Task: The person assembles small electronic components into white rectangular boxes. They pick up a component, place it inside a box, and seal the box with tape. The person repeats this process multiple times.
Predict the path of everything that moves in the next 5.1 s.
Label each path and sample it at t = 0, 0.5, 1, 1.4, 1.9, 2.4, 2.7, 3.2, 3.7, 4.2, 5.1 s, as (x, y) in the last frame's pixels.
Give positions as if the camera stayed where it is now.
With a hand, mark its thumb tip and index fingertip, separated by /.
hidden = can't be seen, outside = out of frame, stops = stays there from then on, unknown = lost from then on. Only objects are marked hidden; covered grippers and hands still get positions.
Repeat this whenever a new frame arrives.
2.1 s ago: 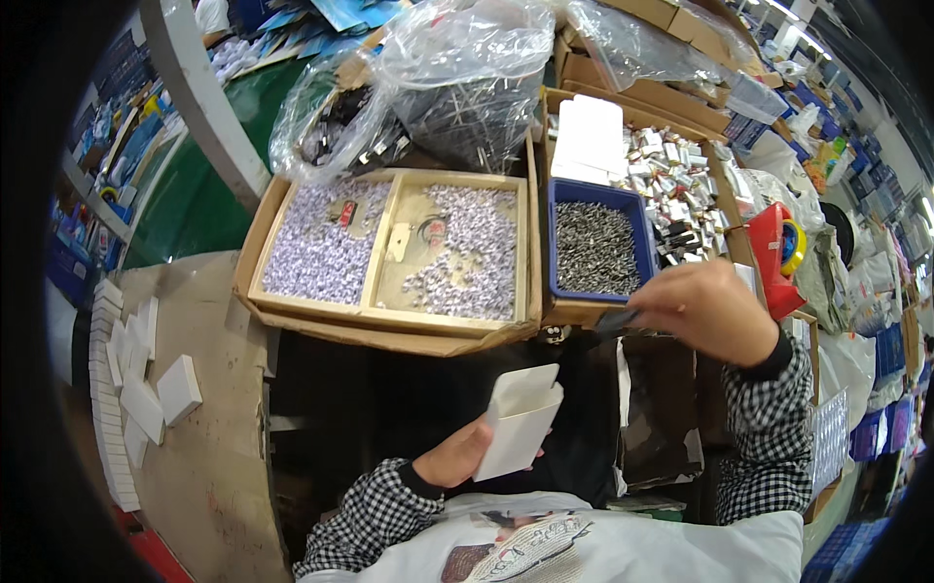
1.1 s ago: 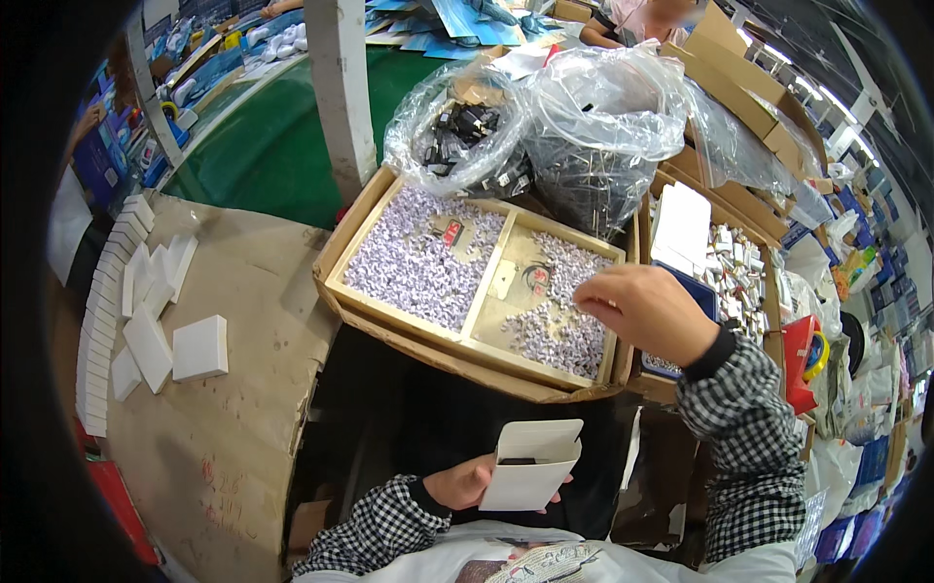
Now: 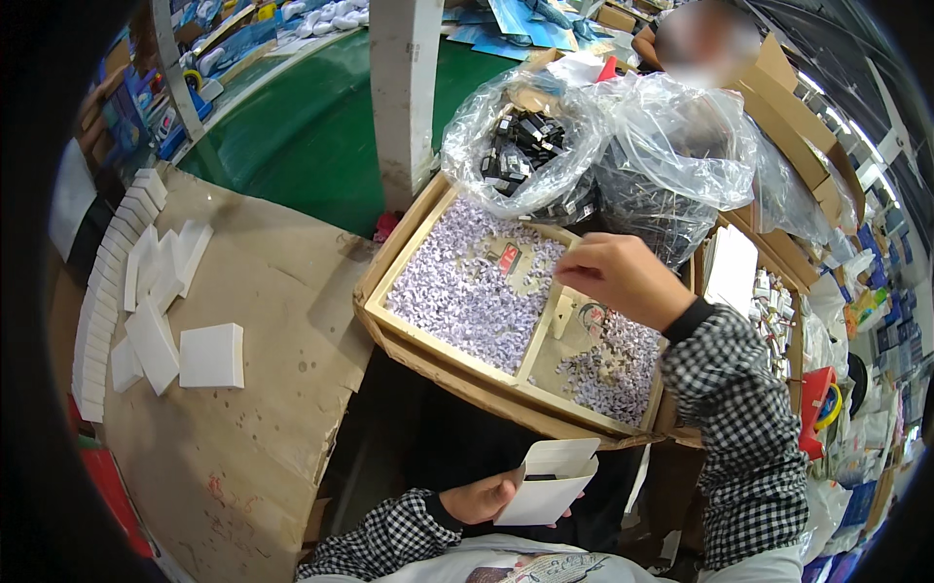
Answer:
small white cardboard box: (547, 484) (535, 479) (557, 495) (590, 511) (585, 511) (588, 511) (578, 504) (563, 525) (564, 528) (579, 535) (580, 544)
left hand: (507, 483)/(566, 470) (488, 481)/(556, 463) (522, 491)/(584, 473) (563, 511)/(607, 491) (558, 513)/(599, 493) (560, 509)/(606, 491) (556, 492)/(566, 480) (548, 514)/(553, 505) (557, 506)/(564, 491) (577, 519)/(584, 499) (572, 535)/(585, 509)
right hand: (567, 283)/(562, 269) (529, 272)/(526, 262) (603, 480)/(595, 465) (721, 381)/(721, 368) (718, 377)/(717, 368) (642, 487)/(644, 471) (601, 504)/(618, 474) (585, 522)/(586, 510) (590, 516)/(591, 501) (601, 526)/(595, 509) (605, 525)/(602, 515)

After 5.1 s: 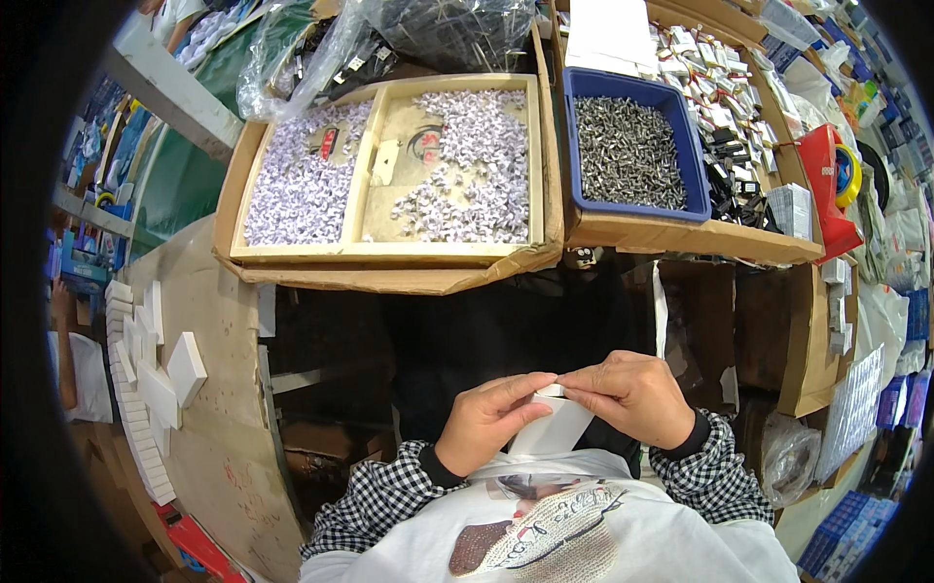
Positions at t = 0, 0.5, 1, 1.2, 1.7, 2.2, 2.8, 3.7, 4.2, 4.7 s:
small white cardboard box: (553, 424) (543, 416) (548, 421) (562, 419) (546, 411) (545, 410) (549, 411) (543, 409) (545, 401) (569, 389)
piece of clear tape: hidden hidden hidden hidden hidden (859, 225) (842, 244) (560, 400) hidden hidden
left hand: (545, 414)/(550, 376) (525, 409)/(528, 383) (532, 413)/(538, 394) (546, 409)/(549, 390) (538, 398)/(535, 381) (536, 400)/(537, 376) (539, 404)/(539, 377) (543, 416)/(535, 387) (545, 419)/(557, 380) (566, 397)/(566, 388)
right hand: (575, 393)/(567, 380) (579, 406)/(572, 382) (583, 408)/(576, 394) (597, 408)/(591, 394) (857, 229)/(847, 227) (874, 232)/(867, 228) (848, 255)/(841, 252) (573, 396)/(577, 371) (567, 392)/(572, 372) (567, 396)/(566, 371)

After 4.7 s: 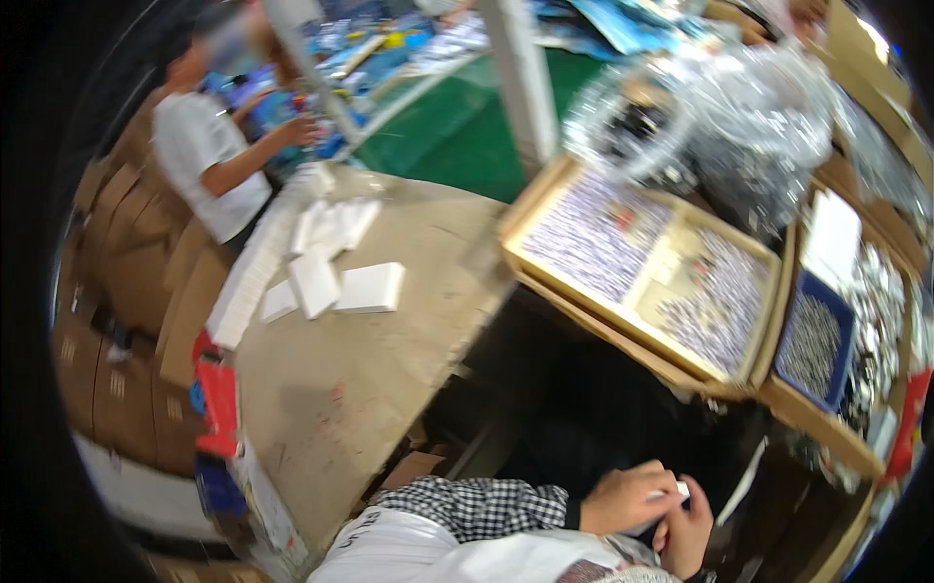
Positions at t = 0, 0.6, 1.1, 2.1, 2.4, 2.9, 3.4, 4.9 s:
small white cardboard box: (674, 496) (510, 359) (348, 241) stops
small white cardboard box: (832, 238) (832, 238) (832, 238) (836, 242) (682, 433) (699, 451) (691, 442) (666, 488)
left hand: (670, 500)/(672, 494) (470, 344)/(458, 323) (401, 295)/(405, 279) (644, 426)/(658, 406) (634, 515)/(721, 385) (661, 492)/(699, 397) (669, 481)/(674, 412) (644, 486)/(660, 462)
right hand: (669, 500)/(674, 483) (664, 483)/(659, 467) (710, 467)/(704, 451) (872, 267)/(859, 276) (724, 437)/(704, 434) (721, 470)/(728, 418) (688, 483)/(705, 434) (682, 497)/(694, 479)

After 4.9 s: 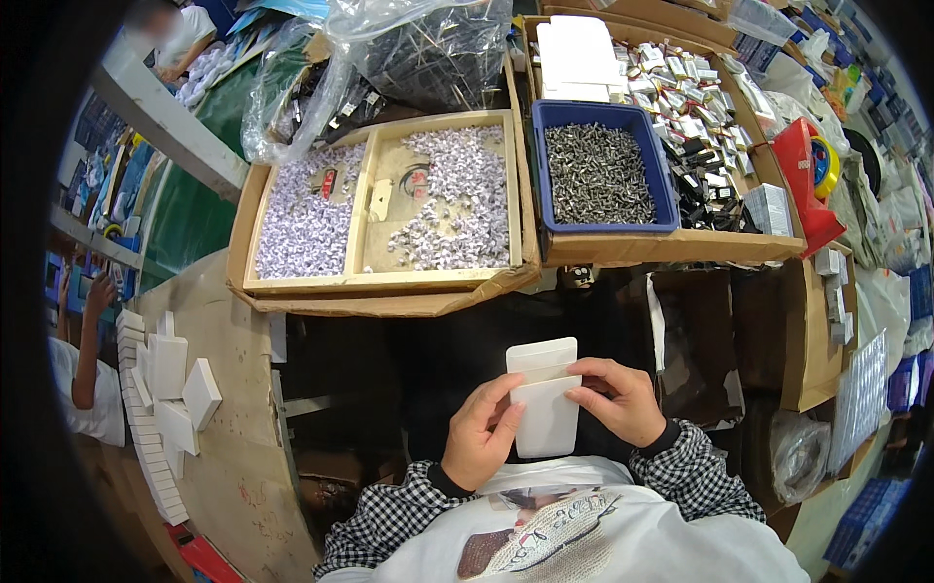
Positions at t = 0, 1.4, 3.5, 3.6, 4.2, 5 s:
small white cardboard box: (544, 401) (552, 420) (547, 431) (547, 431) (528, 403) (533, 411)
left hand: (522, 410)/(518, 380) (539, 407)/(536, 389) (538, 417)/(534, 383) (538, 416)/(534, 383) (517, 382)/(505, 348) (523, 386)/(516, 353)
right hand: (571, 398)/(571, 373) (588, 393)/(581, 385) (567, 408)/(565, 388) (567, 407)/(566, 388) (775, 283)/(773, 277) (854, 207)/(843, 209)

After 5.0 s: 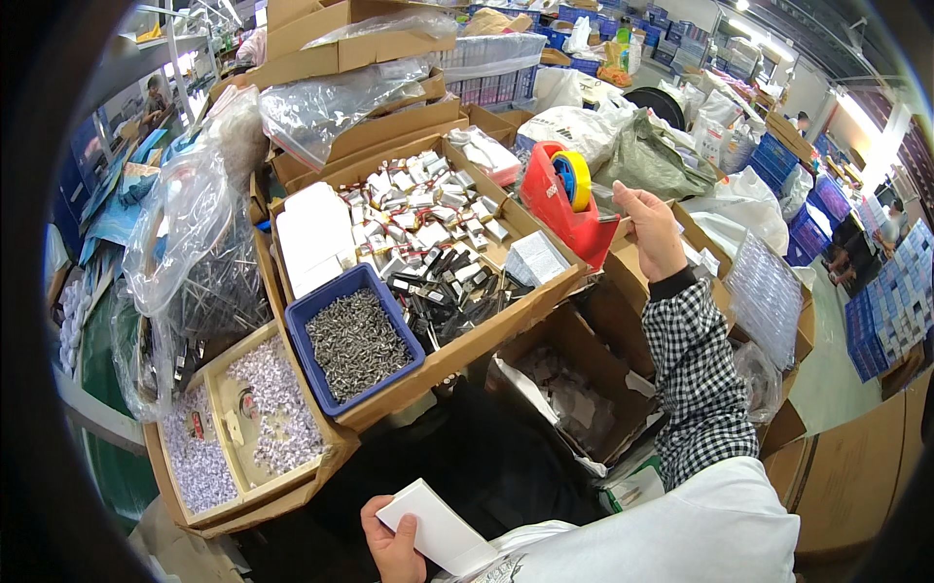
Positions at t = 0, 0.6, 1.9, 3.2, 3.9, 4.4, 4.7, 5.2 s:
small white cardboard box: (436, 531) (435, 530) (422, 528) (469, 518) (434, 513) (425, 515) (420, 514) (417, 517)
small printed paper slip: (537, 258) (537, 258) (537, 258) (537, 258) (534, 259) (489, 247) (455, 248) (453, 254)
piece of clear tape: (607, 195) (608, 230) (417, 517) hidden hidden hidden hidden hidden
left hand: (413, 517)/(393, 496) (408, 519)/(387, 498) (433, 536)/(403, 508) (475, 546)/(444, 491) (453, 543)/(422, 490) (432, 545)/(415, 493) (423, 545)/(413, 496) (419, 549)/(409, 499)
right hand: (622, 187)/(613, 197) (612, 241)/(604, 246) (416, 514)/(426, 520) (468, 492)/(468, 478) (552, 247)/(550, 238) (503, 226)/(487, 202) (455, 233)/(447, 223) (446, 245)/(448, 228)

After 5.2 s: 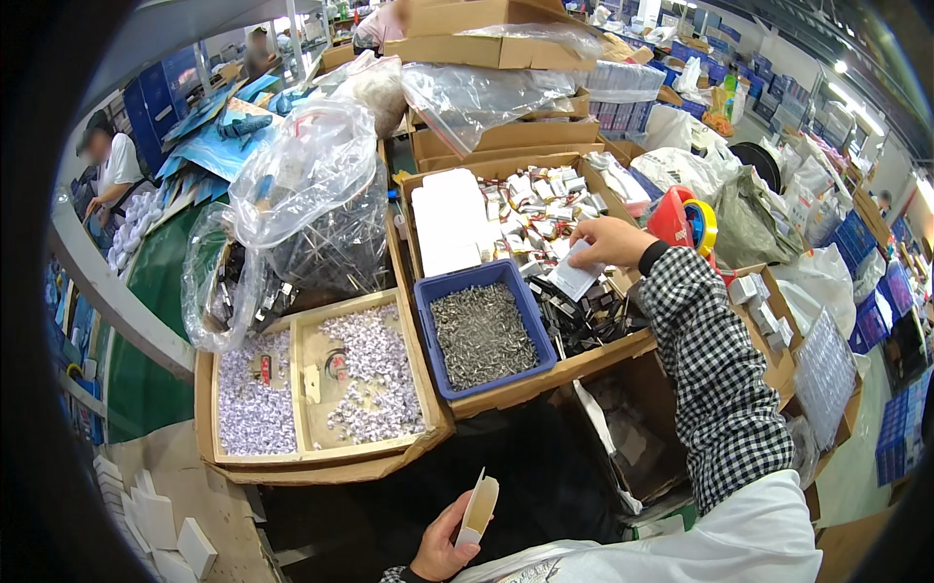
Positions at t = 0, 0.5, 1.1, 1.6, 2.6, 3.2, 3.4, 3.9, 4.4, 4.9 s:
small white cardboard box: (477, 512) (477, 506) (470, 509) (468, 506) (463, 512) (470, 525) (481, 531) (469, 527) (475, 520) (471, 517)
small printed paper slip: (576, 271) (581, 193) (573, 170) (577, 186) (587, 227) (464, 473) (465, 503) (465, 512) (469, 506) (466, 501)
small silver battery: hidden hidden hidden hidden (571, 233) (445, 498) hidden hidden hidden hidden
left hand: (472, 542)/(472, 492) (468, 536)/(471, 484) (470, 533)/(462, 486) (471, 536)/(461, 487) (448, 543)/(473, 490) (422, 534)/(502, 500) (436, 534)/(509, 505) (425, 542)/(508, 508) (439, 529)/(507, 504) (436, 528)/(505, 502)
right hand: (573, 260)/(575, 245) (587, 188)/(588, 184) (577, 165)/(581, 161) (539, 221)/(546, 215) (583, 214)/(582, 198) (481, 476)/(455, 455) (482, 506)/(454, 488) (599, 302)/(594, 291) (558, 312)/(559, 299) (570, 288)/(573, 283)

